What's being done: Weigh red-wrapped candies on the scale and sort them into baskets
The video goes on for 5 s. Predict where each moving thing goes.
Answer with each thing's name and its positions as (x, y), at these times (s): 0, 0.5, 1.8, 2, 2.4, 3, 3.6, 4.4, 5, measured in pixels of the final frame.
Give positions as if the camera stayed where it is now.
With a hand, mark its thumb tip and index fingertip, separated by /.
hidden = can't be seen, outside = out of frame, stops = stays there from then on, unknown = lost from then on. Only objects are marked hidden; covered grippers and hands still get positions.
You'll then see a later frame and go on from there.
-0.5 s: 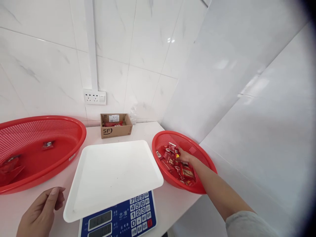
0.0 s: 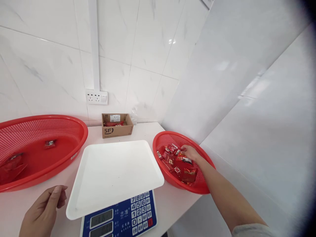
large red packet with gold lettering: hidden (164, 154) (134, 173) (136, 186) (137, 183) (127, 168) (133, 160) (130, 162) (130, 162)
red candy with white label: (186, 159) (153, 141) (115, 158) (114, 157) (110, 163) (102, 162) (112, 166) stops
small red candy with yellow print: hidden hidden (115, 168) (117, 166) (124, 163) (116, 168) (122, 183) (119, 179) (119, 179)
right hand: (178, 149)/(178, 147) (159, 141)/(159, 140) (128, 158)/(127, 153) (122, 165)/(122, 167) (123, 162)/(130, 170) (127, 162)/(124, 154) (138, 169)/(130, 175) (157, 157)/(151, 153) (168, 171)/(165, 162)

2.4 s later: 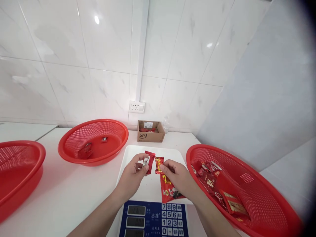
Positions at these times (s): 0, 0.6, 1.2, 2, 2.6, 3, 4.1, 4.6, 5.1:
large red packet with gold lettering: (170, 188) (160, 171) (166, 166) (162, 167) stops
red candy with white label: (148, 162) (139, 160) (147, 166) stops
small red candy with yellow print: (159, 165) (150, 169) (156, 183) (153, 178) stops
red packet with round white logo: hidden hidden hidden hidden hidden (211, 183) (185, 193) (161, 211) (161, 213)
left hand: (151, 164)/(150, 157) (145, 177)/(148, 166) (154, 184)/(156, 185) (148, 177)/(148, 160) (137, 177)/(135, 165) (141, 180)/(139, 170) (159, 197)/(160, 191) (159, 193)/(151, 212) (158, 192)/(147, 212)
right hand: (159, 164)/(163, 173) (161, 165)/(158, 157) (170, 176)/(163, 179) (192, 169)/(184, 163) (206, 191)/(201, 179) (213, 176)/(212, 173) (186, 185)/(179, 184) (165, 219)/(162, 224) (169, 217)/(173, 232)

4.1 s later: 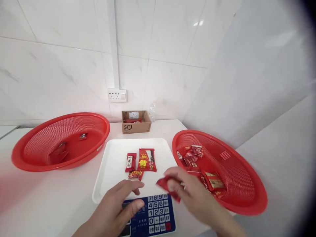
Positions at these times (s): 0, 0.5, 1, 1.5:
red packet with round white logo: (168, 186) (142, 214) (141, 218) (153, 183)
left hand: (140, 198)/(142, 188) (138, 196)/(130, 217) (138, 195)/(125, 219) (132, 179)/(135, 179)
right hand: (169, 178)/(163, 177) (145, 224)/(144, 224) (149, 223)/(156, 231) (159, 181)/(164, 192)

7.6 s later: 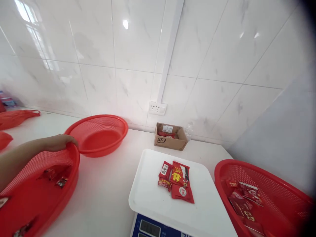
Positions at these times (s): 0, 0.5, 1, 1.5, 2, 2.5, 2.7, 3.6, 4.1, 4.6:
small red candy with yellow print: (164, 184) (164, 184) (164, 184) (164, 184) (163, 190) (174, 206) (174, 228) outside (206, 215) (205, 205)
red packet with round white logo: (182, 192) (182, 192) (182, 192) (182, 192) (182, 192) (182, 192) (182, 192) (182, 192) (182, 192) (183, 202)
red plastic basket: (34, 190) (59, 149) stops
red plastic basket: (97, 135) (107, 154) (108, 148) (118, 139) stops
left hand: (71, 142)/(78, 149) (104, 166)/(107, 159) (122, 172)/(123, 169) (159, 178)/(163, 168) (160, 191)/(167, 193) (173, 207)/(179, 200) (181, 236)/(180, 216) (197, 215)/(184, 232) (171, 169)/(168, 161) (187, 222)/(190, 210)

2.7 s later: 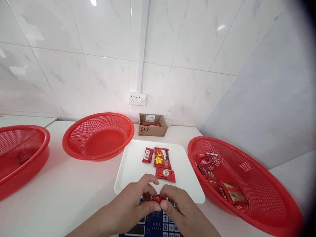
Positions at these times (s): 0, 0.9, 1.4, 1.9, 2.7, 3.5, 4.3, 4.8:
red candy with white label: (148, 155) (148, 155) (150, 154) (148, 155) (148, 155) (148, 155) (141, 149) (136, 146)
small red candy with yellow print: (155, 199) (173, 203) (181, 183) (181, 176) (160, 170) (157, 169) (157, 170) (135, 150)
red packet with round white logo: (165, 174) (165, 174) (165, 174) (163, 178) hidden hidden (111, 140) (111, 140)
left hand: (159, 203)/(159, 188) (171, 184)/(162, 200) (153, 153)/(150, 147) (166, 192)/(169, 182) (163, 178)/(159, 150) (127, 135)/(129, 131) (149, 170)/(162, 164) (132, 149)/(136, 148)
right hand: (159, 198)/(164, 210) (179, 196)/(182, 214) (185, 177)/(188, 184) (182, 178)/(175, 172) (168, 177)/(162, 168) (212, 183)/(209, 178) stops

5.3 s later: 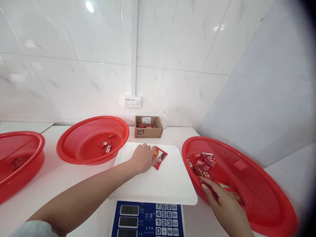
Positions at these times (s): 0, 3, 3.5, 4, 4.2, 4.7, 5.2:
large red packet with gold lettering: (159, 157) (91, 148) stops
large red packet with gold lettering: hidden (183, 167) (147, 182) (149, 184) (149, 185) (148, 183) (152, 174)
right hand: (203, 184)/(200, 179) (185, 163)/(186, 152) (156, 177)/(152, 183) (156, 186)/(152, 178) (152, 192)/(147, 184) (152, 195)/(148, 181) (159, 179)/(152, 177)

